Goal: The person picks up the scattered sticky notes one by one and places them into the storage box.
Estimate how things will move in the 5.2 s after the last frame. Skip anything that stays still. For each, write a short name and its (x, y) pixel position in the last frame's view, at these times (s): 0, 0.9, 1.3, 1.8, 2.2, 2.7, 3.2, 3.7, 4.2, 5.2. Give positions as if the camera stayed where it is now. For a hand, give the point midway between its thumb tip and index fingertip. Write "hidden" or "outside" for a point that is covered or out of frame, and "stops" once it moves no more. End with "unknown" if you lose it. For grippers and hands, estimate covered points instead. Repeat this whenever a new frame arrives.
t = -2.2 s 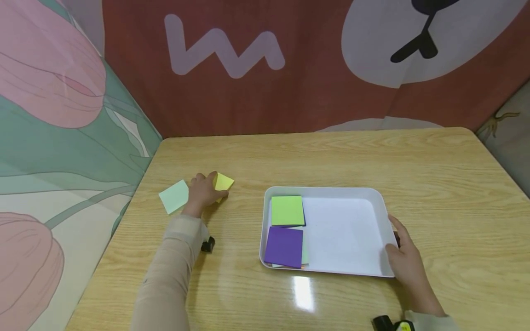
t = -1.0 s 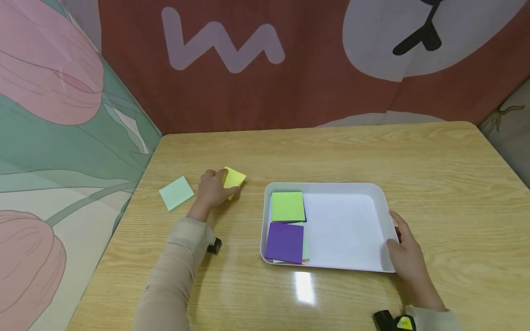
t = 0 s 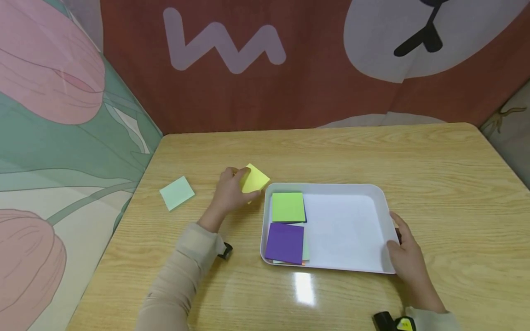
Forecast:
yellow sticky note pad: (254, 180) (266, 185) (270, 186) (280, 190) (288, 199) (294, 204) (293, 205) (291, 206) (291, 206) (287, 206)
left hand: (256, 181) (267, 187) (272, 189) (283, 194) (292, 203) (298, 209) (296, 210) (295, 210) (293, 208) (231, 182)

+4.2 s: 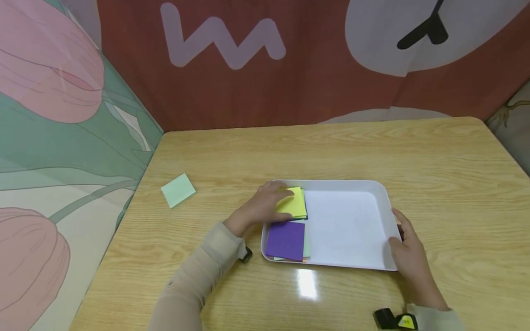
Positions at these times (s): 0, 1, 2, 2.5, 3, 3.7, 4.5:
mint green sticky note pad: (178, 190) (178, 190) (178, 190) (180, 183) (181, 183) (190, 186) (211, 182)
left hand: (293, 205) (232, 180) (195, 188) (188, 186) (185, 183) (194, 185) (216, 179)

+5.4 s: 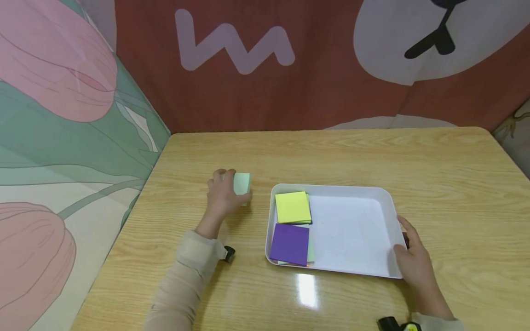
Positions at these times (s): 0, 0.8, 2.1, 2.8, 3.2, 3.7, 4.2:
mint green sticky note pad: (240, 185) (279, 198) (304, 213) (303, 213) stops
left hand: (244, 183) (282, 197) (309, 214) stops

